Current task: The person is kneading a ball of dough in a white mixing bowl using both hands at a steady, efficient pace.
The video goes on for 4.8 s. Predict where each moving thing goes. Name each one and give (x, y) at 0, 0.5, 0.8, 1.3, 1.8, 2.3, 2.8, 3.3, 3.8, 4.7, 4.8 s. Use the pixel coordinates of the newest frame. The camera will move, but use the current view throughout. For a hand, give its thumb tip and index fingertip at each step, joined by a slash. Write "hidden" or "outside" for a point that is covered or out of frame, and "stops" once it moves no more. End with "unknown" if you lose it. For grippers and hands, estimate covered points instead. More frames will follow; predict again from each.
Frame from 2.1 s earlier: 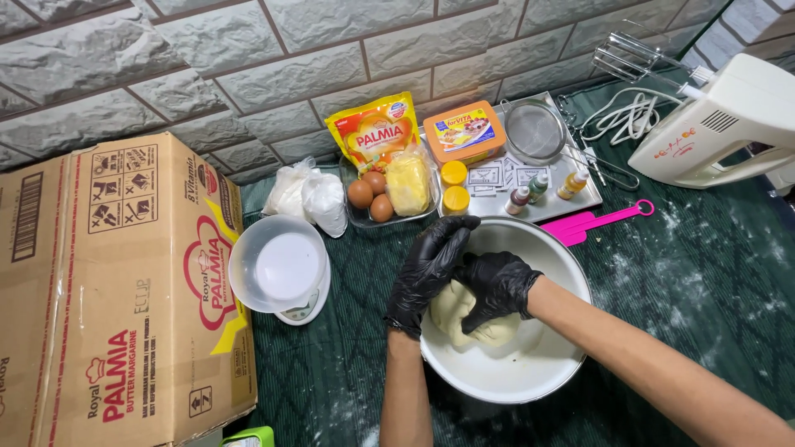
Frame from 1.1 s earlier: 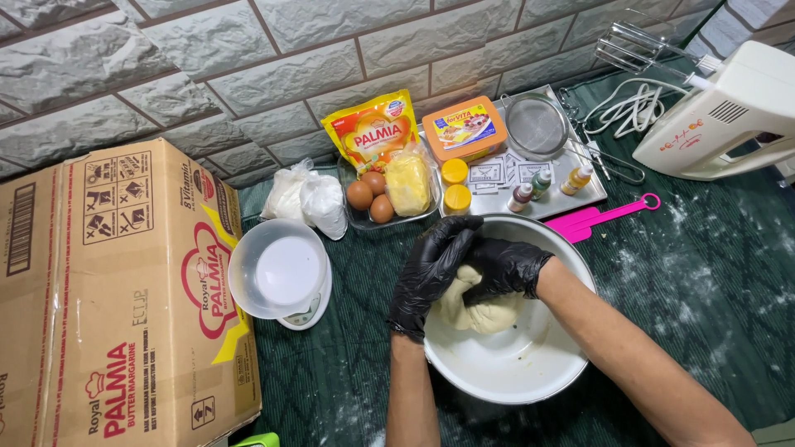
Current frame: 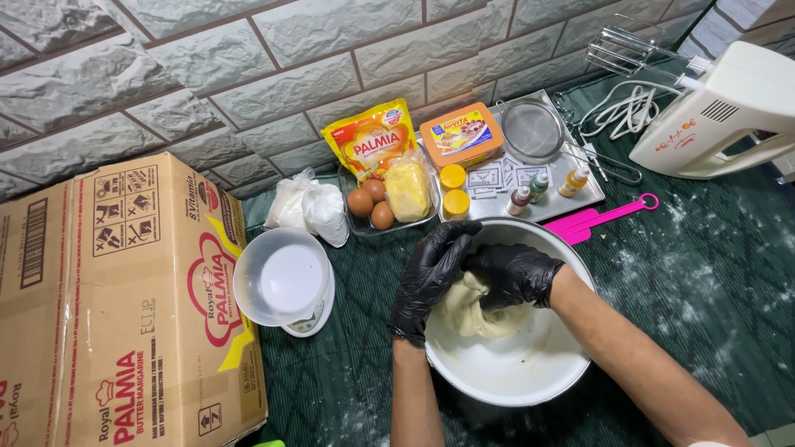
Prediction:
right hand: (479, 311)/(459, 270) (486, 309)/(465, 268) (479, 303)/(468, 250) (504, 304)/(516, 295) (504, 303)/(521, 300) (506, 293)/(510, 291) (486, 319)/(463, 263) (488, 326)/(464, 264) stops

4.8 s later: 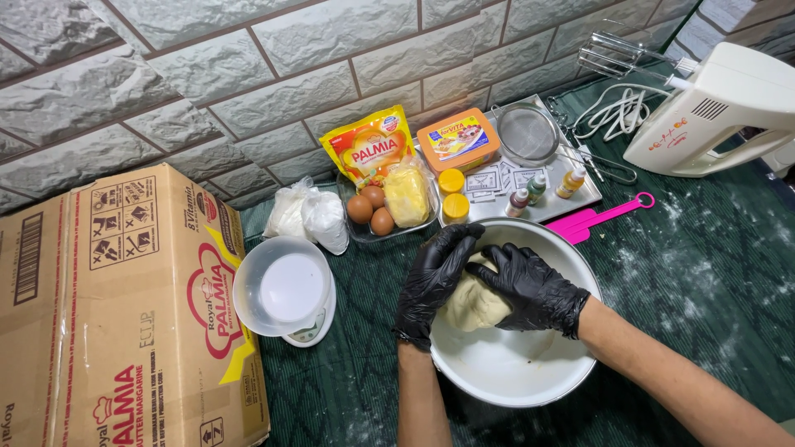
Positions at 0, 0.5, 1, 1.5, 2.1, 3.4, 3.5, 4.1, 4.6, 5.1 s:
ball of pale dough: (476, 298) (475, 298) (475, 297) (481, 305) (500, 323) (509, 325) (508, 326) (510, 310) (505, 312) (501, 313)
right hand: (485, 330)/(463, 267) (487, 332)/(463, 266) (487, 319)/(470, 274) (485, 319)/(480, 292) (486, 306)/(469, 283) (530, 344)/(507, 280) (552, 345)/(505, 280) (516, 330)/(488, 271) (470, 315)/(478, 290) (465, 319)/(456, 266)

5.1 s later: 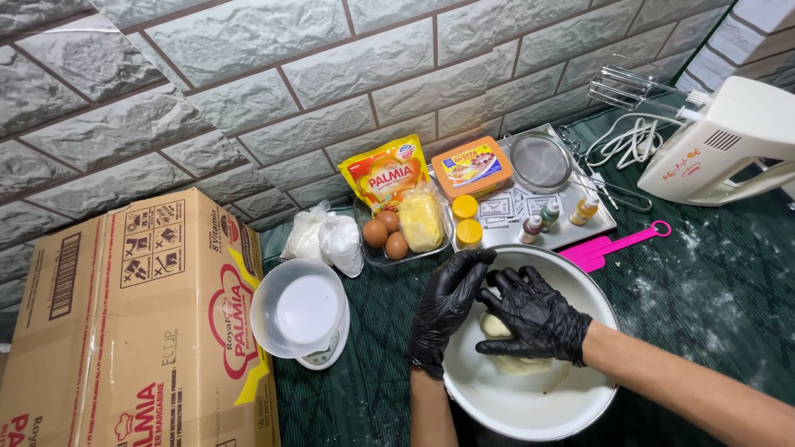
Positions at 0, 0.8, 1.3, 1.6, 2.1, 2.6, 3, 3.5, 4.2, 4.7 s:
ball of pale dough: (515, 340) (502, 326) (513, 337) (524, 369) (512, 334) (512, 367) (498, 356) (498, 351) (510, 353) (501, 359)
right hand: (479, 346)/(470, 292) (499, 315)/(496, 297) (525, 378)/(502, 333) (514, 377)/(511, 339) (515, 345)/(521, 316) (509, 388)/(482, 325) (459, 346)/(445, 308) (461, 334)/(449, 302) (538, 423)/(526, 409) (460, 333)/(471, 292)

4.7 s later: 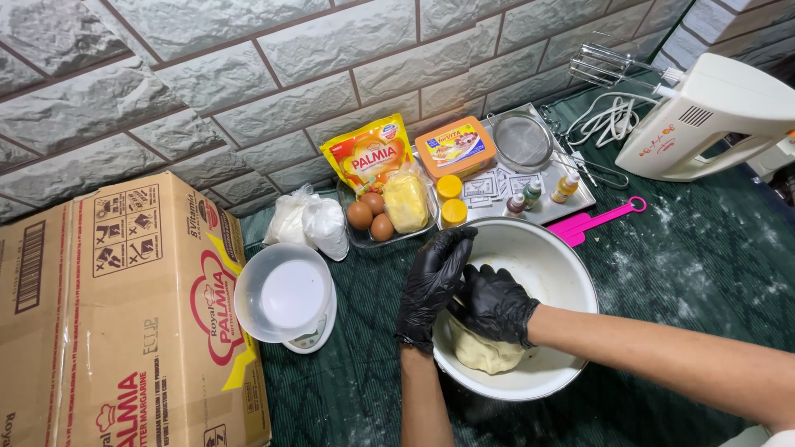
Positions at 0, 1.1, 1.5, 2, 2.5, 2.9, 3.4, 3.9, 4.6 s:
ball of pale dough: (488, 335) (481, 324) (482, 318) (479, 322) (495, 298) (489, 306) (488, 307) (485, 301) (485, 293)
right hand: (447, 313)/(458, 272) (434, 299)/(432, 260) (479, 307)/(467, 263) (492, 309)/(485, 292) (499, 353)/(487, 321) (495, 304)/(499, 299) (440, 300)/(453, 287) (429, 302)/(438, 282) (423, 298)/(422, 268)

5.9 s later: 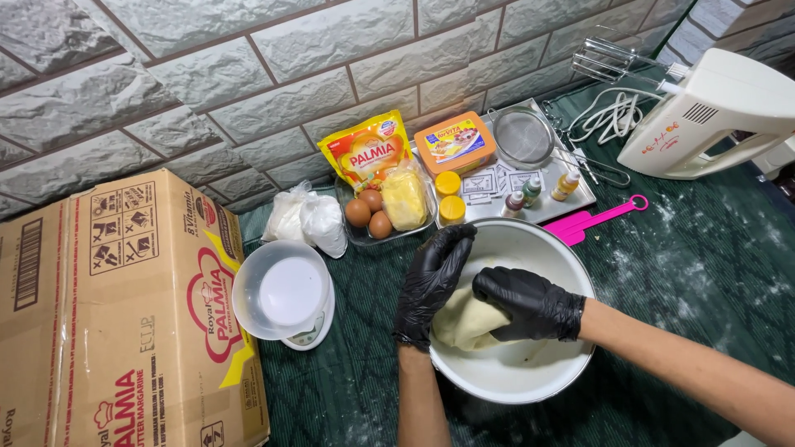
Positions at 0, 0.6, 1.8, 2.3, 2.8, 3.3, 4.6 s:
ball of pale dough: (475, 317) (486, 317) (488, 326) (484, 318) (488, 314) (493, 321) (494, 325)
right hand: (487, 336)/(469, 280) (496, 334)/(498, 317) (437, 302)/(443, 261) (497, 336)/(493, 282) (499, 365)/(486, 330) (442, 325)/(452, 276) (476, 341)/(455, 295)

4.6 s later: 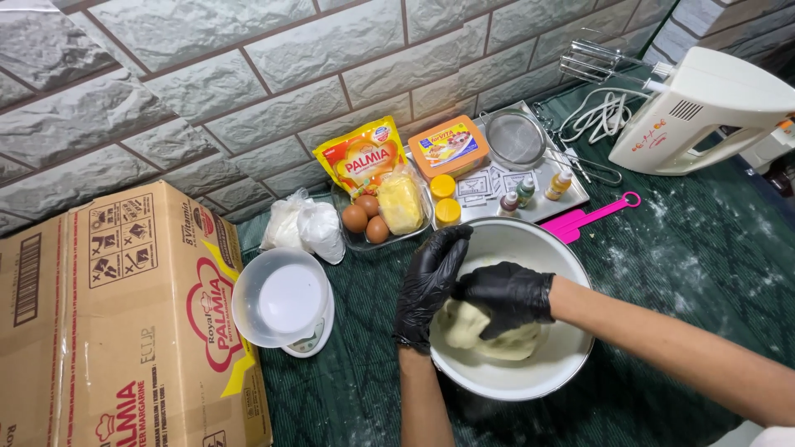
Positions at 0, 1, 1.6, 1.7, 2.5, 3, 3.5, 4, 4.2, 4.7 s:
ball of pale dough: (492, 324) (492, 330) (489, 326) (488, 324) (485, 318) (485, 322) (484, 322) (485, 316) (507, 337) (516, 341)
right hand: (475, 340)/(453, 296) (442, 325)/(451, 303) (429, 314)/(432, 277) (430, 316)/(432, 278) (477, 330)/(480, 267) (476, 351)/(470, 281) (491, 335)/(481, 266) (514, 345)/(488, 291) (502, 357)/(492, 299) (489, 333)/(497, 320)

